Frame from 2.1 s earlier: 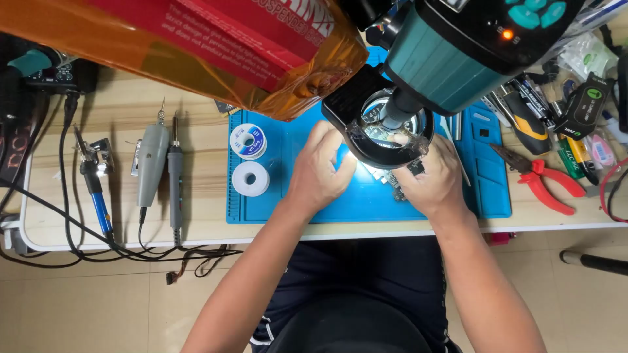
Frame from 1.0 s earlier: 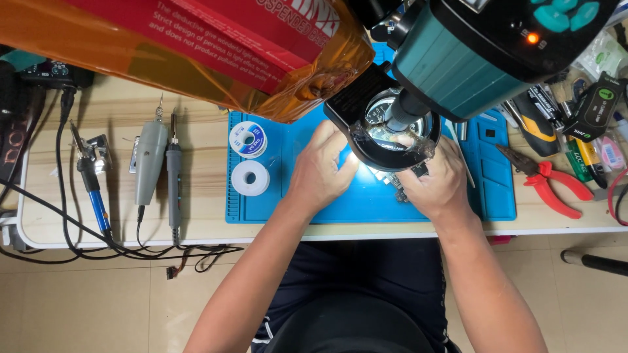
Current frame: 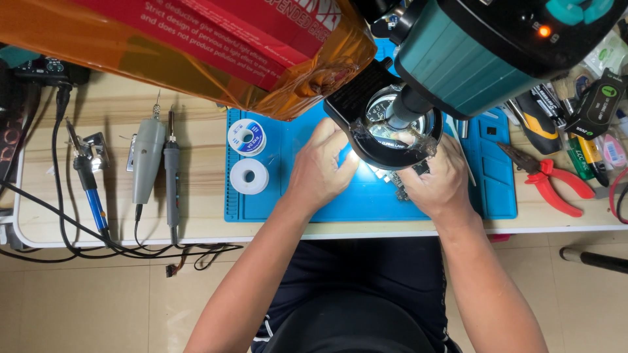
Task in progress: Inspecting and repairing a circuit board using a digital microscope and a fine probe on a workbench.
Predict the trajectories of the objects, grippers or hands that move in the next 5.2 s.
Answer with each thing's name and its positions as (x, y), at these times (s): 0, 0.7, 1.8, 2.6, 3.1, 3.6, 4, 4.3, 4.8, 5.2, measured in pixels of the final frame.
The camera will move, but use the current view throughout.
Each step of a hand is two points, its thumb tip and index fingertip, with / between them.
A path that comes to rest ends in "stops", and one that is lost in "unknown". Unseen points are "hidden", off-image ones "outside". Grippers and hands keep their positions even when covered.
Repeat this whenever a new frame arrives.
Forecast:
left hand: (357, 154)/(336, 167) (357, 152)/(338, 165) (358, 147)/(348, 159) (356, 144)/(357, 148) (351, 146)/(361, 136) (351, 147)/(360, 137) (352, 146)/(360, 142) (352, 148)/(357, 146) (354, 147)/(356, 149) (353, 148)/(354, 151)
right hand: (396, 147)/(403, 137) (396, 147)/(403, 136) (397, 145)/(405, 136) (375, 149)/(387, 139) (383, 146)/(385, 142) (380, 146)/(390, 143) (382, 149)/(389, 148) stops

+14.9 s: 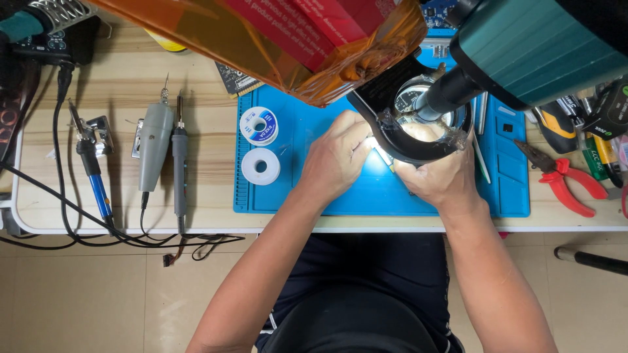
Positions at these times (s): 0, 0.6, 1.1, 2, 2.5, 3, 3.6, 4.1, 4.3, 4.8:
small dark circuit board: (405, 148) (405, 148) (405, 148) (419, 154) (422, 153) (420, 152) (428, 157) stops
small green and black UV lamp: hidden hidden hidden (485, 113) (570, 82) (580, 87) (593, 87) stops
left hand: (372, 140)/(367, 149) (373, 140)/(369, 147) (374, 140)/(370, 147) (361, 138)/(363, 141) (354, 128)/(363, 123) (356, 138)/(362, 126) (359, 140)/(362, 129) (369, 147)/(365, 139) (370, 146)/(368, 136) (371, 148)/(368, 142)
right hand: (401, 139)/(402, 134) (400, 141)/(402, 135) (399, 141)/(402, 136) (483, 116)/(495, 106) (566, 83)/(593, 84) (566, 91)/(596, 84) (430, 210)/(457, 180) (418, 202)/(449, 170) (417, 201)/(445, 172) (412, 200)/(447, 168)

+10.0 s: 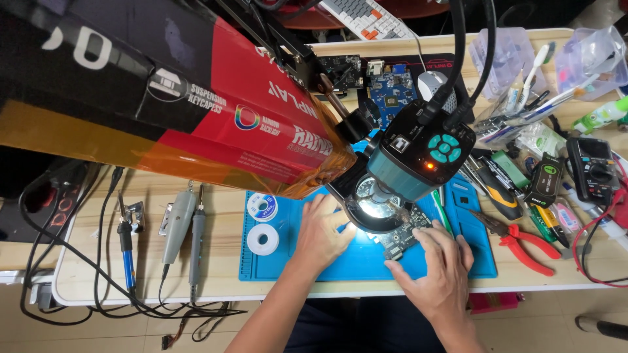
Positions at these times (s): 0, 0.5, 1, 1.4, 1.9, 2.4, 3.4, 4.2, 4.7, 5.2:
red cloth: (621, 211) (621, 211) (621, 211) (621, 211) (621, 211) (621, 211) (621, 211) (621, 211) outside outside
slim silver metal probe: (443, 194) (443, 194) (443, 194) (443, 194) (443, 194) (443, 194) (443, 180) outside outside hidden
left hand: (348, 224)/(352, 225) (350, 223)/(349, 229) (349, 225)/(344, 233) (350, 226)/(346, 233) (353, 225)/(350, 223) (352, 224)/(344, 216) (343, 219)/(341, 214) (340, 220)/(336, 225) (339, 223)/(330, 233) outside
right hand: (386, 260)/(417, 232) (387, 260)/(418, 232) (386, 260)/(417, 233) (391, 263)/(420, 236) (453, 252)/(466, 237) (435, 236)/(442, 226) (443, 178)/(450, 185) outside outside outside/(605, 343)

